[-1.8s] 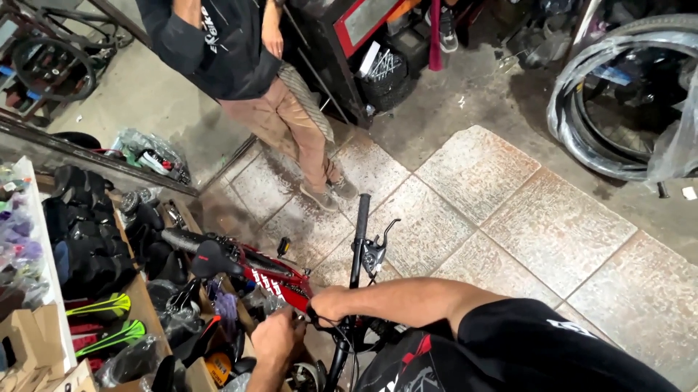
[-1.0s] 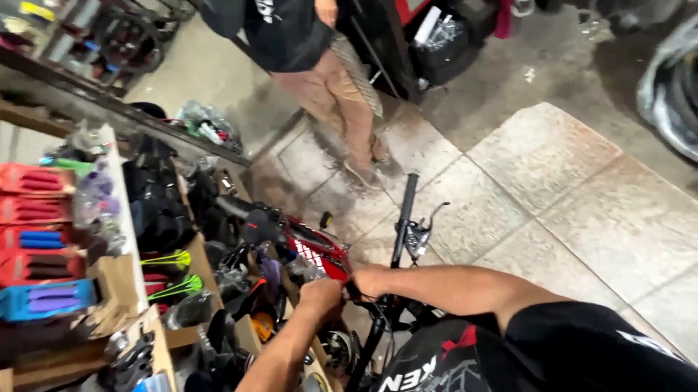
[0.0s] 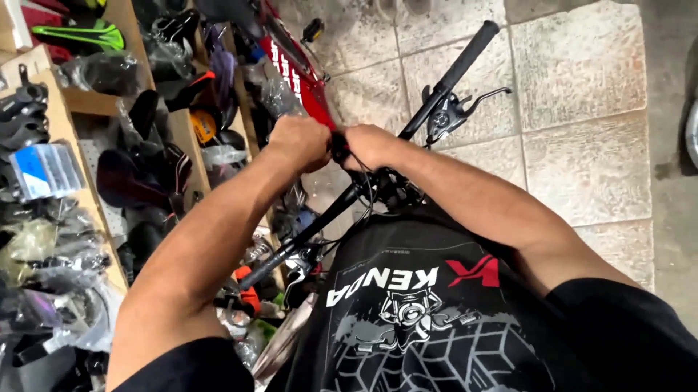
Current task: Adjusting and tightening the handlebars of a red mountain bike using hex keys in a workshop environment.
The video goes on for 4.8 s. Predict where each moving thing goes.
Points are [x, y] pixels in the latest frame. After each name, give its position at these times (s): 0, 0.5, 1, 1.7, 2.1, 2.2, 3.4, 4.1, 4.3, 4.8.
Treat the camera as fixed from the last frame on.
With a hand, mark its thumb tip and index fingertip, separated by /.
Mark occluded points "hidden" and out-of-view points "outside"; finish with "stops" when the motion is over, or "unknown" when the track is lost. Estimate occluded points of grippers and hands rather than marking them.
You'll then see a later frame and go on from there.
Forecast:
red mountain bike: [312, 103] [310, 97] [312, 96] [311, 105] [314, 99] [315, 99] [314, 93] [327, 98] [329, 91] [324, 100]
folding hex key set: hidden hidden hidden hidden hidden hidden hidden [327, 148] [339, 136] [347, 140]
left hand: [322, 155]/[314, 149] [324, 147]/[321, 150] [331, 146]/[321, 155] [330, 161]/[326, 157] [337, 151]/[337, 143] [331, 151]/[334, 142] [336, 142]/[334, 134] [316, 152]/[304, 151] [337, 149]/[323, 145] [351, 145]/[351, 135]
right hand: [346, 167]/[347, 156] [347, 161]/[348, 156] [343, 166]/[348, 153] [342, 166]/[339, 154] [341, 170]/[346, 161] [344, 165]/[349, 159] [350, 146]/[341, 144] [352, 153]/[347, 143] [349, 146]/[346, 138] [360, 133]/[348, 121]

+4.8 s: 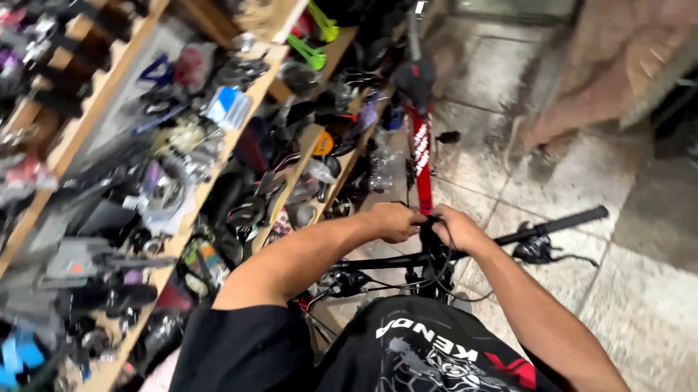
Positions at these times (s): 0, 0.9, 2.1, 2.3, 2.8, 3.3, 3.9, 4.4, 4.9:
red mountain bike: [423, 185] [394, 164] [403, 179] [401, 173] [398, 163] [401, 155] [405, 159] [417, 167] [413, 172]
left hand: [420, 227]/[425, 221] [417, 215]/[420, 211] [404, 221]/[410, 221] [403, 219]/[409, 220] [420, 208]/[415, 216] [412, 208]/[408, 206] [404, 204]/[396, 205] [395, 205]/[399, 201] [397, 200]/[391, 195]
right hand: [432, 225]/[430, 211] [415, 222]/[419, 218] [414, 232]/[422, 218] [412, 233]/[421, 222] [406, 229]/[412, 222] [396, 225]/[407, 222] [402, 224]/[409, 219] [400, 217]/[411, 225] [395, 230]/[407, 232]

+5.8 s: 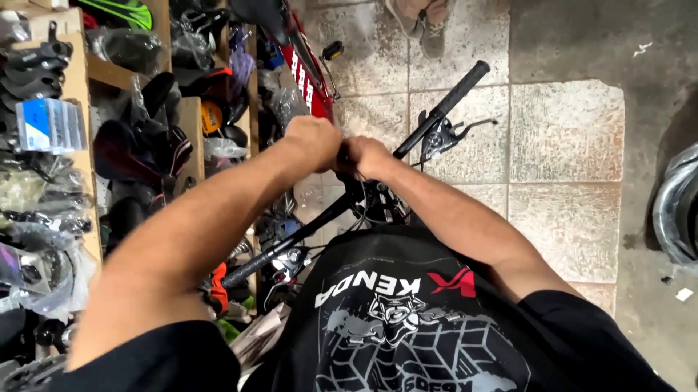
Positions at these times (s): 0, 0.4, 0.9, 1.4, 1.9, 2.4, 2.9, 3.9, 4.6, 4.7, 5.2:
red mountain bike: [318, 103] [319, 112] [320, 118] [296, 103] [305, 100] [304, 104] [312, 129] [297, 143] [300, 127] stops
folding hex key set: hidden hidden [325, 150] [339, 150] [352, 150] [337, 149] [297, 189] [43, 125] hidden hidden hidden
left hand: [326, 159]/[323, 156] [321, 168]/[325, 149] [332, 151]/[326, 156] [344, 149]/[341, 143] [336, 146]/[337, 154] [338, 147]/[335, 155] [305, 189]/[306, 186] [46, 125]/[43, 111] outside/[12, 85] outside/[10, 85] outside
right hand: [334, 174]/[340, 169] [343, 175]/[342, 171] [340, 173]/[344, 164] [354, 149]/[350, 148] [351, 161]/[351, 158] [353, 161]/[360, 151] [348, 163]/[363, 151] [346, 161]/[358, 160] [352, 155]/[374, 152] [355, 157]/[375, 148] [353, 159]/[368, 155]

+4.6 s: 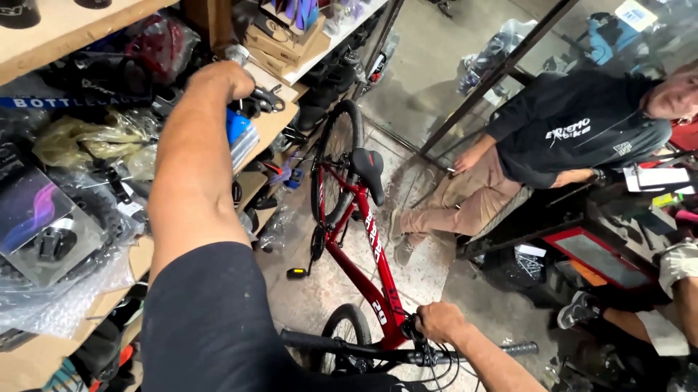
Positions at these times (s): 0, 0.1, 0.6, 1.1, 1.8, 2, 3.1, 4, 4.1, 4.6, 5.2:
red mountain bike: [373, 267] [373, 266] [373, 269] [384, 282] [408, 271] [426, 273] [411, 270] [421, 265] [423, 264] [417, 268] [411, 269]
folding hex key set: hidden hidden hidden [369, 255] hidden hidden [424, 293] [419, 297] [418, 297] [416, 300] hidden
left hand: [243, 88]/[241, 91] [243, 88]/[239, 89] [238, 75]/[235, 64] [374, 269]/[379, 258] [405, 314]/[402, 313] [406, 308]/[400, 314] [427, 317]/[414, 303] [416, 298]/[411, 296] [409, 306]/[401, 299] [418, 309]/[405, 297] [425, 312]/[412, 309]
right hand: [411, 318]/[429, 326] [411, 320]/[427, 323] [413, 322]/[422, 325] [415, 326]/[420, 325] [410, 327]/[409, 317] [427, 328]/[419, 321] [398, 318]/[394, 320] [414, 315]/[408, 312] [411, 315]/[406, 310] [406, 319]/[402, 311] [403, 324]/[394, 312]

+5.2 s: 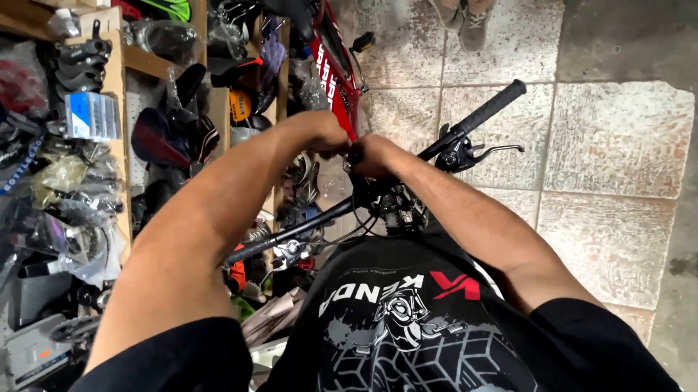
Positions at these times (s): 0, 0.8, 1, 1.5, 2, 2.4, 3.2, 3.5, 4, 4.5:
red mountain bike: [340, 107] [343, 97] [339, 103] [338, 101] [331, 112] [330, 124] [303, 115] [327, 114] [303, 119] [340, 139]
folding hex key set: hidden hidden hidden hidden [340, 152] [346, 145] [355, 132] [346, 158] [343, 130] [237, 193]
left hand: [350, 153]/[334, 159] [335, 149]/[336, 150] [350, 149]/[333, 148] [346, 150]/[335, 154] [337, 155]/[341, 161] [384, 144]/[385, 150] [353, 108]/[352, 103] [345, 167]/[345, 153] [354, 140]/[356, 130] [242, 198]/[257, 195]
right hand: [354, 169]/[347, 160] [362, 172]/[356, 162] [359, 172]/[346, 162] [355, 172]/[347, 161] [355, 168]/[359, 155] [367, 173]/[369, 164] [351, 167]/[357, 157] [381, 153]/[377, 151] [358, 163]/[368, 153] [365, 155]/[383, 147]

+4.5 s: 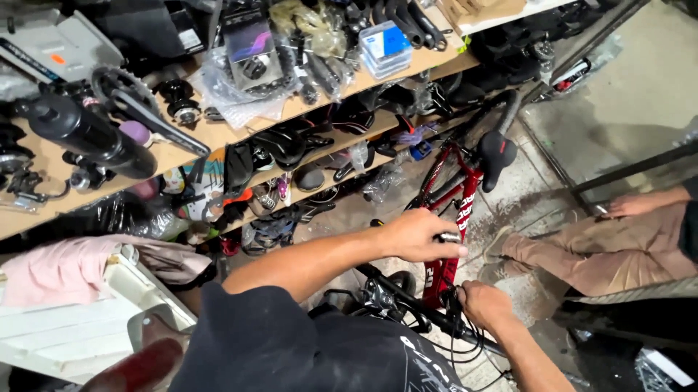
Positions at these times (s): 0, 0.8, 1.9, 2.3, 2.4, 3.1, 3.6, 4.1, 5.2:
red mountain bike: [449, 256] [441, 233] [441, 231] [441, 235] [443, 238] [467, 223] [531, 248] stops
folding hex key set: [448, 237] hidden hidden [224, 40] [233, 46] [296, 104] [422, 242] [457, 274] [431, 260]
black bike light with silver lens: [255, 68] hidden [252, 64] [250, 63] [252, 68] [343, 108] [464, 253] [483, 278] [456, 263]
left hand: [465, 254]/[445, 250] [262, 61]/[239, 48] [250, 38]/[237, 48] [242, 40]/[229, 42] [247, 47]/[229, 53] [321, 105]/[320, 109] [440, 258]/[456, 240] [491, 301]/[489, 281] [445, 271]/[463, 246]
right hand: [458, 288]/[468, 297] [455, 286]/[465, 299] [452, 288]/[462, 296] [451, 287]/[464, 292] [451, 288]/[464, 293] [435, 257]/[452, 234] [476, 271]/[485, 250] [490, 296]/[493, 274] [463, 271]/[461, 245]

